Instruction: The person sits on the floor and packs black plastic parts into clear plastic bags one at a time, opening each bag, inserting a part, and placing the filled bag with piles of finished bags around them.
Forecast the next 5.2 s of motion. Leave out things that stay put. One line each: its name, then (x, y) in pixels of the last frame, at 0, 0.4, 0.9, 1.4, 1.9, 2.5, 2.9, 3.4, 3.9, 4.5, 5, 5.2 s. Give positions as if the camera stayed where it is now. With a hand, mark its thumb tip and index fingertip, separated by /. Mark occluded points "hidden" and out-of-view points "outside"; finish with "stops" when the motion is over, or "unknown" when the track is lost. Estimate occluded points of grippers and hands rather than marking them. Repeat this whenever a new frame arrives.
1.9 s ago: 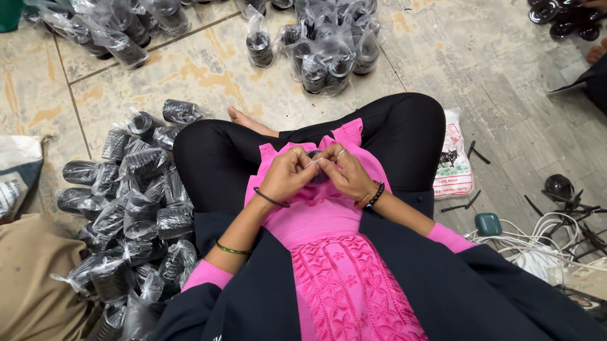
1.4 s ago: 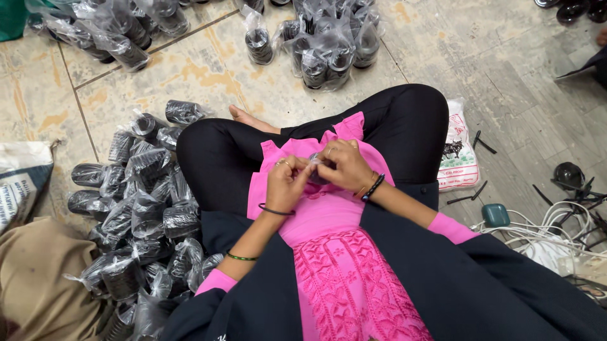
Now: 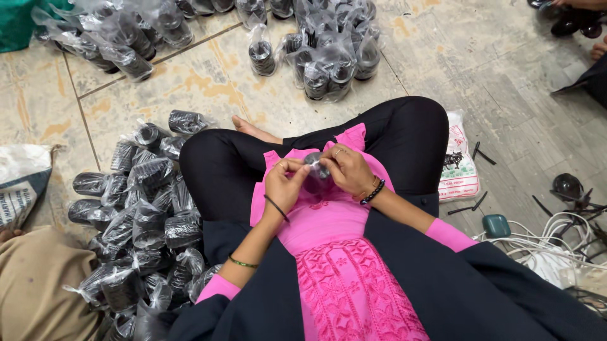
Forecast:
black ribbed part in clear bag: (317, 170) (313, 169) (323, 186) (316, 187) (317, 185) (311, 162) (293, 171) hidden hidden (110, 262) stops
black ribbed part in clear bag: (316, 81) (316, 81) (316, 81) (316, 81) (316, 81) (316, 81) (316, 81) (319, 86) (316, 99) (323, 128) (334, 158) (330, 163)
left hand: (305, 166)/(301, 170) (297, 162)/(299, 164) (321, 174)/(314, 176) (311, 171)/(308, 173) (314, 174)/(310, 176) (307, 162)/(303, 164) (282, 170)/(278, 171) (162, 212)/(134, 180) (284, 126)/(285, 124) (305, 114)/(310, 113) (314, 130)/(316, 134) (306, 130)/(304, 131)
right hand: (324, 161)/(326, 159) (324, 176)/(325, 173) (327, 169)/(327, 166) (317, 172)/(321, 171) (320, 170)/(320, 169) (316, 168)/(318, 163) (303, 163)/(308, 159) (301, 100)/(329, 90) (301, 101)/(316, 95) (314, 151)/(326, 110) (326, 179)/(330, 138) (322, 184)/(326, 145)

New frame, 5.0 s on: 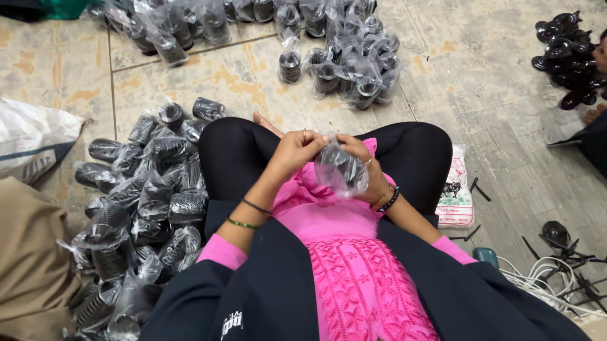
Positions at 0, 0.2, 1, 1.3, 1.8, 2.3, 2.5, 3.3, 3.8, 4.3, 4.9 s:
black ribbed part in clear bag: (341, 167) (338, 170) (343, 153) (349, 148) (312, 182) (305, 186) (296, 190) (310, 183) (315, 192) (317, 193) (320, 180)
left hand: (327, 139)/(328, 144) (320, 137)/(318, 138) (301, 156)/(306, 162) (292, 150)/(293, 155) (293, 157)/(317, 164) (309, 185)/(311, 162) (303, 186)/(308, 164) (295, 174)/(296, 169) (287, 200)/(292, 195) (295, 209)/(288, 199) (321, 159)/(318, 165)
right hand: (330, 186)/(342, 146) (326, 190)/(338, 152) (341, 159)/(344, 139) (351, 151)/(352, 133) (319, 191)/(312, 179) (323, 189)/(319, 163) (320, 191)/(313, 178) (321, 194)/(322, 187) (335, 199)/(340, 191) (339, 189)/(342, 184) (326, 196)/(323, 192)

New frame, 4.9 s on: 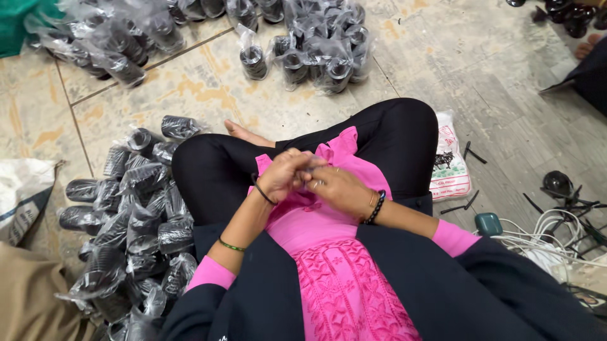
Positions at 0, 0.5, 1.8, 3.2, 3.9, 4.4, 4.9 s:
black ribbed part in clear bag: (308, 174) (311, 169) (314, 189) (307, 168) (310, 183) (308, 190) (310, 184)
left hand: (305, 153)/(304, 160) (315, 180)/(305, 182) (306, 180)/(303, 179) (296, 163)/(302, 165) (309, 170)/(310, 164) (306, 177)/(306, 174) (298, 169)/(304, 170)
right hand: (317, 191)/(313, 188) (315, 173)/(314, 167) (313, 177)/(313, 177) (316, 169)/(321, 165) (315, 172)/(310, 162) (313, 181)/(311, 178) (311, 171)/(312, 167)

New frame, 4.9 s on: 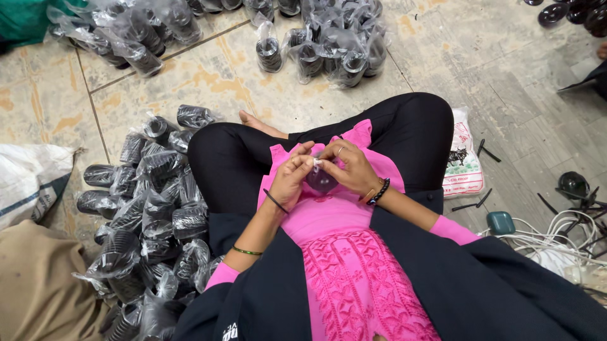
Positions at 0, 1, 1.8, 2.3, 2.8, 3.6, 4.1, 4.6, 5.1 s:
black ribbed part in clear bag: (322, 177) hidden hidden hidden hidden hidden hidden (165, 262) (165, 262)
black ribbed part in clear bag: (268, 54) (268, 54) (264, 46) (268, 76) (297, 72) (336, 149) (320, 163) (312, 159) (296, 171)
left hand: (309, 162)/(316, 163) (100, 229)/(92, 234) (264, 108)/(262, 107) (257, 96)/(262, 102) (269, 103)/(273, 104) (297, 133)/(299, 139) (266, 97)/(273, 102) (311, 160)/(319, 139) (298, 171)/(304, 149)
right hand: (323, 164)/(324, 160) (299, 154)/(302, 149) (256, 70)/(288, 53) (266, 106)/(283, 89) (289, 101)/(306, 78) (359, 151)/(319, 137) (329, 195)/(304, 151) (341, 162)/(336, 129) (339, 159)/(337, 152)

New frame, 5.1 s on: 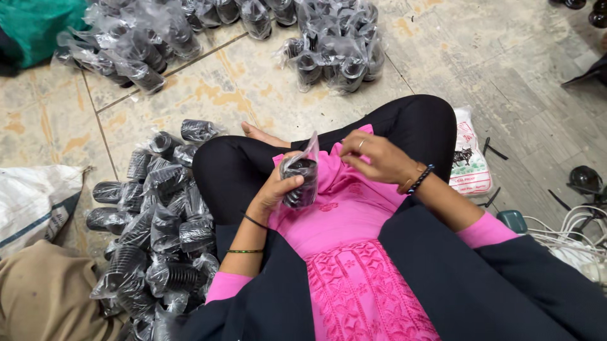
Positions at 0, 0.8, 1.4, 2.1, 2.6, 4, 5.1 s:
black ribbed part in clear bag: (300, 181) (306, 171) (319, 187) (329, 187) (319, 181) (319, 189) (318, 171)
left hand: (302, 179)/(307, 156) (316, 190)/(299, 166) (299, 170)/(296, 168) (311, 205)/(306, 195) (324, 154)/(320, 169) (318, 180)/(311, 181) (303, 168)/(298, 175)
right hand: (342, 165)/(339, 158) (324, 182)/(322, 178) (335, 191)/(332, 187) (351, 178)/(355, 174) (328, 187)/(321, 181) (325, 187)/(321, 183) (336, 159)/(339, 157)

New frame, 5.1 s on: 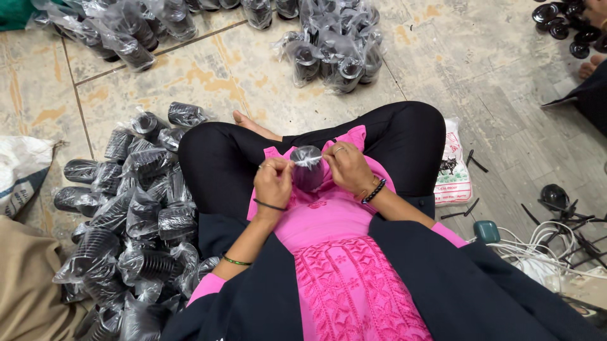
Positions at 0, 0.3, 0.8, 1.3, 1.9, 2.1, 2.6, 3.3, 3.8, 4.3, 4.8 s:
black ribbed part in clear bag: (307, 168) (310, 165) (319, 184) (318, 184) (320, 184) (323, 177) (312, 170) hidden hidden hidden hidden
black ribbed part in clear bag: (348, 76) (348, 76) (348, 76) (348, 76) (348, 76) (348, 76) (348, 76) (350, 78) (332, 104) (315, 148) (326, 180)
left hand: (293, 163)/(286, 170) (297, 159)/(301, 163) (319, 162)/(314, 164) (311, 167)/(305, 170) (314, 168)/(309, 170) (307, 161)/(306, 166) (301, 163)/(296, 167) (176, 212)/(171, 198) (300, 126)/(304, 132) (283, 131)/(288, 135) (305, 198)/(290, 188)
right hand: (326, 158)/(329, 156) (323, 177)/(327, 174) (323, 171)/(323, 160) (321, 176)/(321, 170) (322, 170)/(322, 166) (321, 170)/(323, 162) (320, 161)/(324, 160) (330, 74)/(365, 67) (321, 103)/(324, 101) (354, 117)/(324, 108) (328, 196)/(319, 172)

